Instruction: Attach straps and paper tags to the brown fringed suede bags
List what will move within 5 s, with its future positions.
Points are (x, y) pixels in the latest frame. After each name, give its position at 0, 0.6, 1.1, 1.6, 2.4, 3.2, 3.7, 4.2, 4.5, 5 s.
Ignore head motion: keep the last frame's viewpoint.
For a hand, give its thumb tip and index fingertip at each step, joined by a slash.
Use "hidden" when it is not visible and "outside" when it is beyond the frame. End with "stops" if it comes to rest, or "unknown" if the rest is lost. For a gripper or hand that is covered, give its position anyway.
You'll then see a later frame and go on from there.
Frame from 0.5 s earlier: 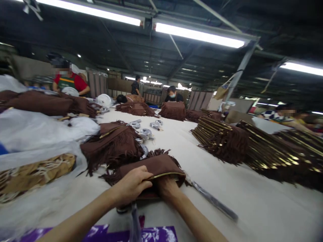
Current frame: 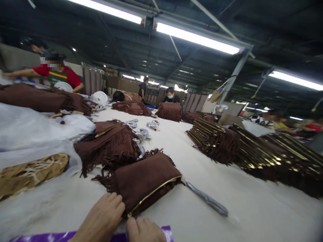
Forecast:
brown fringed suede bag: (144, 180) (140, 180) (150, 185) (138, 170) (138, 170) (138, 170) (138, 170) (138, 170) (129, 177) (126, 182)
brown paper tag with string: hidden hidden hidden hidden (32, 173) (183, 173) (196, 200) (211, 230) outside outside
left hand: (115, 214)/(121, 218) (98, 194)/(98, 199) (77, 204)/(85, 209) (21, 209)/(34, 209) (27, 214)/(42, 210) (151, 208)/(145, 215) unknown

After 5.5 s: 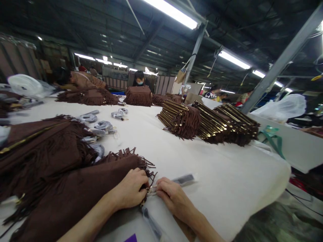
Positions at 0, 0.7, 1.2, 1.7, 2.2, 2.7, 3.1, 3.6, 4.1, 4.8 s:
brown fringed suede bag: (88, 198) (85, 196) (86, 191) (87, 191) (87, 195) (88, 192) (89, 191) (88, 190) stops
brown paper tag with string: (186, 230) hidden hidden hidden hidden hidden hidden hidden hidden (153, 192)
left hand: (143, 192)/(147, 193) (145, 185)/(146, 189) (145, 188)/(146, 188) (139, 188)/(145, 187) (144, 177)/(140, 186) (146, 168)/(143, 175) (148, 175)/(144, 182) (149, 173)/(144, 182) (144, 173)/(144, 177) (140, 169)/(138, 171)
right hand: (158, 191)/(160, 198) (159, 186)/(160, 194) (156, 186)/(156, 194) (151, 186)/(152, 195) (150, 187)/(149, 191) (145, 170)/(148, 176) (147, 169)/(148, 175) (148, 169)/(147, 174) (148, 171)/(147, 172) (155, 198)/(156, 194)

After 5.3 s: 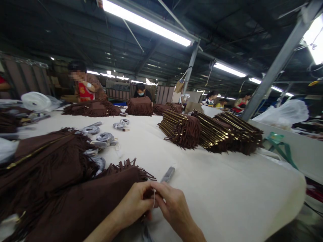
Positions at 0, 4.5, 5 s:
brown fringed suede bag: hidden (125, 181) (115, 176)
right hand: (157, 194)/(149, 187) (147, 163)/(148, 168) (122, 160)/(121, 156)

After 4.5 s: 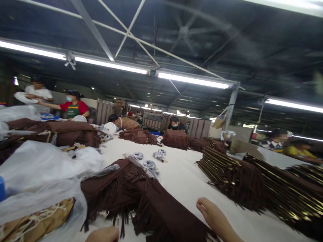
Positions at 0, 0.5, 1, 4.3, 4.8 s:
brown fringed suede bag: (172, 216) (164, 206) (174, 222) (172, 226) (172, 226)
right hand: (195, 204)/(196, 211) (169, 191)/(168, 187) (182, 231)/(171, 229) outside outside

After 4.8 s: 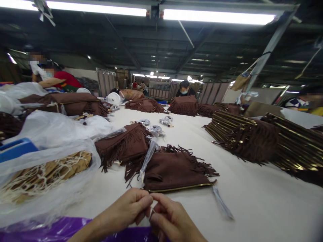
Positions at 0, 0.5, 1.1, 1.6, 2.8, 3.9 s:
brown paper tag with string: (161, 229) (162, 211) (162, 195) (162, 200) (164, 201) (164, 204)
left hand: (158, 197)/(147, 219) (147, 194)/(141, 205) (139, 186)/(142, 185) (136, 181)/(141, 185) (136, 184)/(138, 186) (126, 185)/(135, 184)
right hand: (148, 217)/(145, 201) (147, 199)/(144, 206) (151, 181)/(153, 187) (149, 181)/(150, 185) (149, 184)/(150, 189) (147, 182)/(146, 187)

